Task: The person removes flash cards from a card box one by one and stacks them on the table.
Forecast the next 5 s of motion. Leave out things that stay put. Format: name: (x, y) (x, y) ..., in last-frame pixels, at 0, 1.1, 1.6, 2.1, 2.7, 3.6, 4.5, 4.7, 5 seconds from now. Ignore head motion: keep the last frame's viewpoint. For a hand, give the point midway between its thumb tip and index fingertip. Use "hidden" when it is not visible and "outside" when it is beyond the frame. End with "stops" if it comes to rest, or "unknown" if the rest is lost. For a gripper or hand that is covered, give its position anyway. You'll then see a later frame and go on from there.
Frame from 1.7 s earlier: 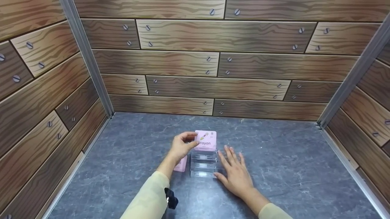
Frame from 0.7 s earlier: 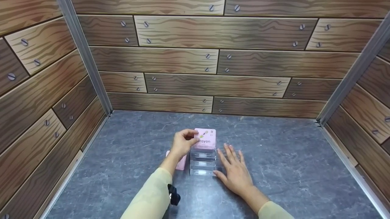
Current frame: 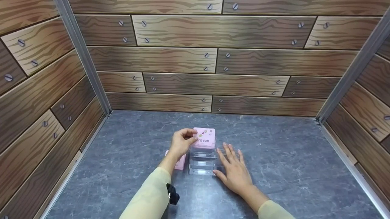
pink crayon flash card: (204, 137) (202, 136) (201, 134) (199, 130) (195, 124) (187, 127) (180, 132) (179, 134) (177, 137)
left hand: (203, 138) (201, 137) (201, 135) (199, 132) (194, 127) (187, 131) (180, 136) (178, 137) (176, 139)

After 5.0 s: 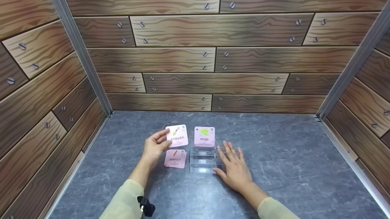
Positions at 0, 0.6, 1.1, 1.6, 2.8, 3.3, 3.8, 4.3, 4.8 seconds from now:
pink crayon flash card: (177, 136) (174, 140) (172, 144) (173, 149) (174, 154) stops
left hand: (177, 138) (174, 142) (172, 146) (173, 150) (175, 154) stops

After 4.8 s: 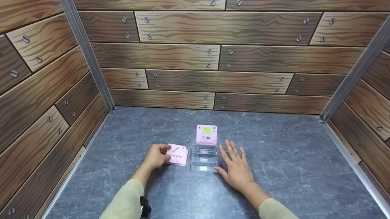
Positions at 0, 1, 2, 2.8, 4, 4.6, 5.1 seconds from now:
left hand: (176, 154) (175, 154) (182, 141) (197, 130) (208, 135) stops

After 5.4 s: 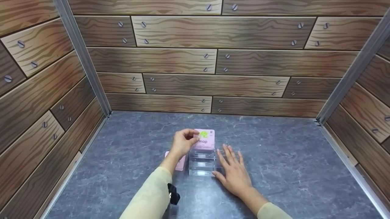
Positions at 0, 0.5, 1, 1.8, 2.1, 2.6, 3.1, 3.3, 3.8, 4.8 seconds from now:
pink map flash card: (204, 139) (203, 138) (202, 138) (201, 137) (200, 136) (200, 135) (199, 133) (198, 132) (196, 130) (193, 124)
left hand: (204, 138) (204, 138) (203, 138) (202, 136) (202, 135) (201, 135) (200, 133) (199, 133) (197, 130) (193, 127)

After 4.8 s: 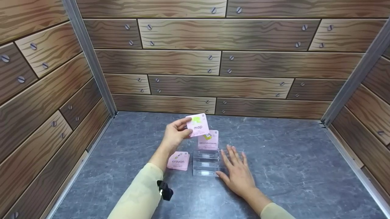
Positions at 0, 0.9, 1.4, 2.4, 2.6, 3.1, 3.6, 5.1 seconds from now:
pink map flash card: (197, 125) (193, 128) (188, 130) (180, 136) (180, 138) (177, 141) (174, 145) (177, 157)
left hand: (197, 128) (193, 130) (188, 131) (180, 137) (179, 138) (177, 143) (175, 146) (178, 156)

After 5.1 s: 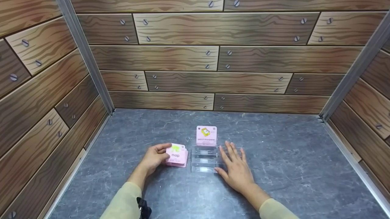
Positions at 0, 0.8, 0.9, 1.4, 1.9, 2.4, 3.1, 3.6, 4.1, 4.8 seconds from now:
left hand: (177, 153) (178, 154) (178, 153) (178, 154) (178, 154) (178, 154) (177, 155) (177, 154) (176, 151) (183, 139)

